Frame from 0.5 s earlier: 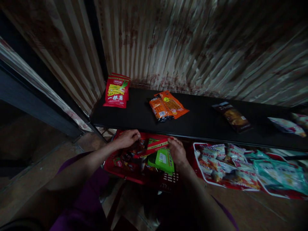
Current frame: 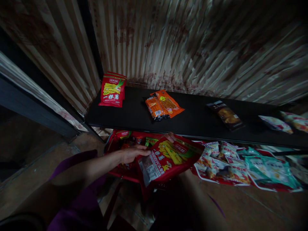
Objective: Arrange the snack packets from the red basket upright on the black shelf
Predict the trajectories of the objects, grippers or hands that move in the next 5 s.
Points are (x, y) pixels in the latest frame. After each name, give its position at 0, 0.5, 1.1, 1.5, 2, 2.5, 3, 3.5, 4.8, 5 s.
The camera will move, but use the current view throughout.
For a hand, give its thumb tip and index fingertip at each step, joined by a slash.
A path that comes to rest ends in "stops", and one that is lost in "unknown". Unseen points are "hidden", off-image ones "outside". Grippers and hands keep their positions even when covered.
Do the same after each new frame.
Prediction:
red snack packet with yellow sticks: (167, 159) (168, 145) (151, 120) (144, 125) (138, 126) (138, 125) (142, 122) (147, 121) (153, 129) (152, 127)
left hand: (152, 152)/(152, 154) (149, 143)/(149, 143) (139, 126)/(139, 128) (131, 113)/(133, 114) (121, 105)/(123, 112) (122, 104)/(122, 110) (128, 108)/(129, 112) (137, 117)/(137, 121) (145, 126)/(144, 128) (143, 123)/(143, 125)

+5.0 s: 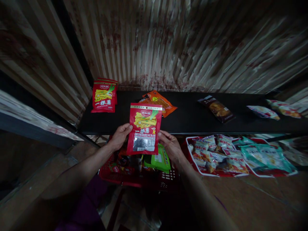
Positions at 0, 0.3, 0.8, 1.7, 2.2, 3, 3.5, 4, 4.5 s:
red snack packet with yellow sticks: (144, 129) (144, 128) (149, 123) (145, 118) (147, 117) (154, 118) (151, 126) (139, 129) (139, 130)
left hand: (135, 126)/(136, 128) (134, 126)/(135, 128) (138, 132)/(137, 133) (135, 127)/(135, 128) (137, 128)/(136, 132) (146, 144)/(150, 142) (129, 125)/(130, 117) (125, 117)/(125, 117) (126, 120)/(124, 123)
right hand: (158, 134)/(157, 131) (157, 133)/(156, 132) (161, 130)/(161, 130) (158, 132)/(158, 129) (160, 132)/(161, 128) (151, 146)/(151, 131) (154, 143)/(153, 139) unknown

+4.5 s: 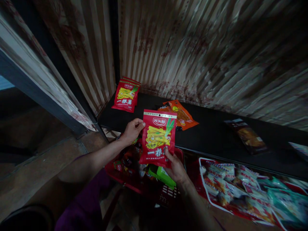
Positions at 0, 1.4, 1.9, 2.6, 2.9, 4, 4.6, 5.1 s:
red snack packet with yellow sticks: (158, 137) (164, 133) (167, 134) (172, 142) (172, 143) (163, 133) (148, 110) (123, 98)
left hand: (147, 124)/(144, 126) (149, 136)/(146, 137) (149, 137)/(148, 138) (154, 146)/(151, 148) (154, 148)/(149, 150) (148, 139)/(144, 142) (131, 115)/(131, 114) (115, 108)/(113, 102)
right hand: (164, 148)/(160, 147) (172, 153)/(170, 140) (174, 152)/(173, 139) (190, 144)/(186, 143) (188, 144)/(185, 143) (174, 143)/(172, 138) (152, 117)/(153, 116) (128, 101)/(129, 101)

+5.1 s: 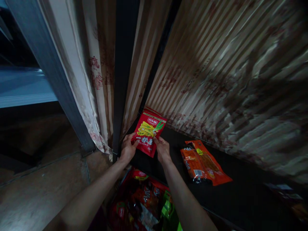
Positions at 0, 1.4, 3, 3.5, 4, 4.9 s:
right hand: (153, 137)/(153, 135) (158, 122)/(159, 120) unknown

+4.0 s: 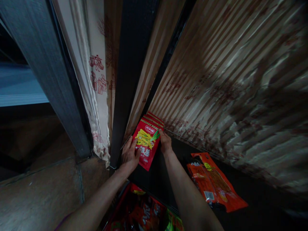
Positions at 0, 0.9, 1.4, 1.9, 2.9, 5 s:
red snack packet with yellow sticks: (145, 142) (145, 142) (145, 143) (147, 142) (146, 141) (148, 149)
left hand: (139, 149)/(136, 139) (139, 148)/(136, 139) (141, 148)/(137, 139) (140, 149)/(137, 138) (140, 155)/(137, 143) unknown

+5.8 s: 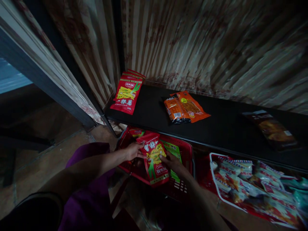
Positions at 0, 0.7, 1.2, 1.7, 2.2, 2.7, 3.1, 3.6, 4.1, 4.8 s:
red snack packet with yellow sticks: (155, 158) (155, 170) (162, 157) (173, 121) (170, 117) (160, 114) (158, 116) (154, 119) (157, 127) (159, 131)
left hand: (146, 143)/(146, 146) (150, 157)/(151, 156) (147, 142)/(146, 142) (156, 126)/(152, 124) (163, 122)/(163, 119) (155, 112)/(155, 113) (150, 109)/(151, 110) (148, 109)/(148, 110) (152, 115)/(154, 117) (151, 115)/(156, 120)
right hand: (160, 155)/(158, 153) (159, 169)/(157, 164) (182, 144)/(180, 140) (181, 139)/(173, 130) (174, 135)/(175, 129) (162, 136)/(164, 136) (158, 137)/(160, 137) (166, 135)/(166, 132) (170, 133)/(170, 129) (171, 133)/(170, 131)

